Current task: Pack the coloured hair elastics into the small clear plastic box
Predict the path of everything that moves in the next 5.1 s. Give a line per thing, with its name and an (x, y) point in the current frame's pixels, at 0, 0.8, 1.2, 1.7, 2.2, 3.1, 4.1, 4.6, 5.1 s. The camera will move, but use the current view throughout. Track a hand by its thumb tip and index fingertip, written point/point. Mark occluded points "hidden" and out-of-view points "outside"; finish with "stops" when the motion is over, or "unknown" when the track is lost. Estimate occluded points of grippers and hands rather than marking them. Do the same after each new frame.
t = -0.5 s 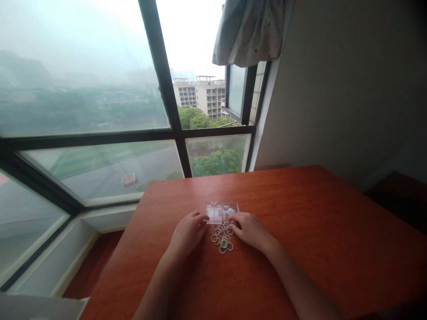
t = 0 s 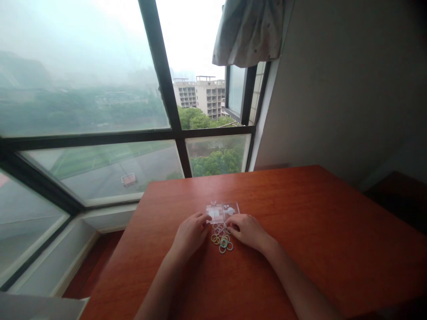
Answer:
pink hair elastic: (225, 225) (221, 222) (221, 221) (206, 208) (205, 208) hidden hidden hidden hidden
pink hair elastic: hidden hidden hidden (223, 227) (225, 221) (212, 206) hidden hidden hidden
left hand: (207, 226)/(211, 223) (216, 226)/(218, 224) (218, 226)/(220, 228) (206, 208)/(205, 210) (204, 209)/(205, 210) (202, 214)/(205, 214) (206, 223)/(207, 227) stops
right hand: (230, 229)/(227, 229) (226, 226)/(223, 226) (224, 223)/(221, 222) (225, 229)/(224, 230) (227, 224)/(225, 224) (214, 207)/(211, 206) (230, 228)/(227, 228) (231, 226)/(228, 227) (233, 222)/(232, 224)

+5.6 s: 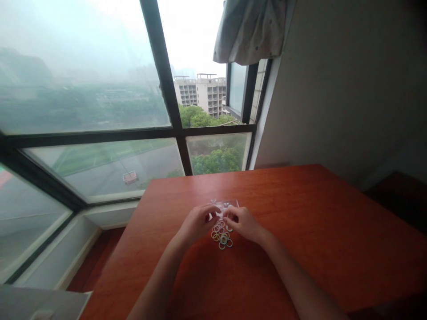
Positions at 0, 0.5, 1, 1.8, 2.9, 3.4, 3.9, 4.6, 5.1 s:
pink hair elastic: (221, 216) (216, 212) (206, 205) hidden hidden hidden hidden hidden hidden
lilac hair elastic: hidden hidden hidden hidden (218, 228) (220, 224) (221, 215) (209, 204) hidden
left hand: (216, 217)/(220, 217) (213, 215)/(215, 218) (204, 206)/(206, 207) (213, 215)/(218, 214) (206, 207)/(208, 207) (207, 209)/(209, 210) (211, 212)/(213, 214) (208, 206)/(209, 206) (213, 209)/(214, 211)
right hand: (225, 220)/(224, 220) (225, 217)/(223, 218) (227, 226)/(224, 226) (226, 221)/(225, 222) (220, 229)/(223, 232) (224, 223)/(223, 225) (222, 217)/(221, 218) (216, 227)/(219, 227) (221, 220)/(219, 220)

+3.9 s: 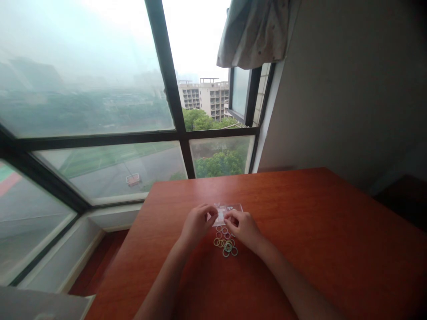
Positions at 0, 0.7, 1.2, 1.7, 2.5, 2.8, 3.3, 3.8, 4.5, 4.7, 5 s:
lilac hair elastic: (224, 220) (212, 208) hidden hidden hidden hidden hidden hidden hidden hidden hidden
left hand: (215, 216)/(217, 218) (211, 209)/(212, 209) (216, 213)/(217, 215) (221, 216)/(222, 219) (208, 209)/(210, 210) (207, 210)/(209, 211) (212, 237)/(218, 240) (222, 234)/(223, 237) (208, 221)/(209, 224) stops
right hand: (226, 222)/(224, 222) (220, 232)/(222, 232) (225, 224)/(222, 224) (227, 220)/(224, 220) (228, 219)/(225, 219) (230, 219)/(227, 219) (236, 232)/(234, 231) (233, 233)/(230, 233) (228, 235)/(226, 233) stops

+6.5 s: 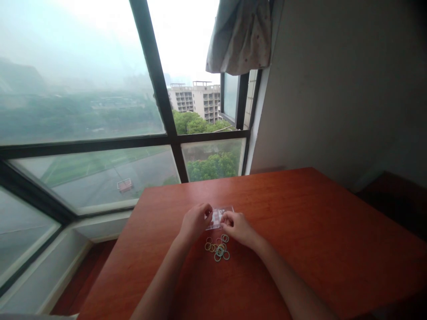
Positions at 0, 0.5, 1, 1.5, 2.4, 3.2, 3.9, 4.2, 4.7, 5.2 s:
lilac hair elastic: (221, 221) (222, 212) (218, 210) (215, 208) hidden hidden hidden hidden hidden hidden
left hand: (209, 215)/(211, 215) (201, 218)/(203, 219) (201, 227)/(204, 231) (200, 231)/(203, 234) (208, 238)/(209, 242) (205, 233)/(206, 237) (206, 215)/(208, 216) (199, 231)/(201, 234) (200, 235)/(203, 239) (205, 249)/(207, 248)
right hand: (223, 226)/(221, 225) (225, 217)/(223, 217) (221, 211)/(219, 211) (219, 210)/(217, 210) (222, 239)/(218, 240) (220, 238)/(220, 238) (223, 229)/(221, 229) (220, 213)/(220, 213) (221, 210)/(220, 211) (227, 236)/(224, 238)

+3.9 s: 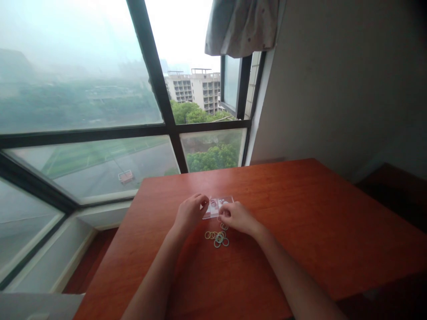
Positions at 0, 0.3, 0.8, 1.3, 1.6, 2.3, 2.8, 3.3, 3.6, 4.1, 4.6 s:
pale green hair elastic: (207, 236) (207, 236) (207, 236) (209, 235) (210, 231) (208, 225) (207, 220) (206, 215) (205, 212) (203, 209) hidden
left hand: (206, 204)/(208, 205) (198, 219)/(200, 223) (199, 223)/(202, 227) (205, 236)/(207, 235) (207, 233)/(206, 238) (205, 230)/(206, 234) (211, 232)/(213, 236) (212, 236)/(214, 242) (202, 214)/(204, 218) stops
right hand: (222, 217)/(220, 218) (219, 203)/(219, 202) (221, 200)/(219, 201) (226, 224)/(223, 226) (225, 241)/(226, 238) (222, 227)/(222, 230) (228, 221)/(226, 222) (227, 223)/(226, 225) (220, 232)/(218, 233) (219, 234)/(218, 235) (222, 235)/(222, 237)

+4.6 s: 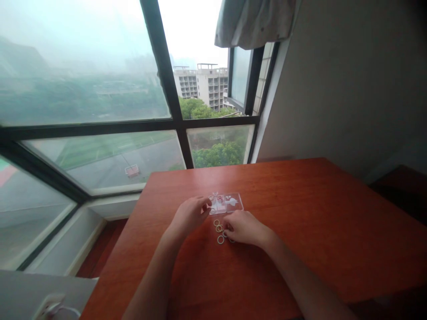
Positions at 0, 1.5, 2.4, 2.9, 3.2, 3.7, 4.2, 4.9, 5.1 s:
light blue hair elastic: (232, 240) (232, 240) (232, 240) (232, 240) (232, 240) (232, 240) (232, 240) (232, 237) (229, 214)
mint green hair elastic: (221, 240) (222, 240) (219, 208) (215, 205) hidden hidden hidden hidden hidden
pale green hair elastic: (230, 222) (230, 222) (230, 222) (230, 222) (230, 219) (229, 206) (226, 206) hidden hidden
left hand: (207, 209)/(210, 210) (219, 238)/(221, 244) (216, 210)/(217, 211) (214, 207)/(215, 208) (210, 205)/(210, 206) (217, 207)/(218, 207) (217, 209)/(220, 210) (208, 205)/(210, 206) (214, 208)/(216, 209)
right hand: (228, 231)/(228, 233) (235, 219)/(234, 220) (232, 215)/(231, 216) (230, 211)/(228, 212) (232, 218)/(229, 218) (231, 209)/(229, 210) (228, 209)/(227, 209) (235, 235)/(233, 236) (230, 218)/(228, 219)

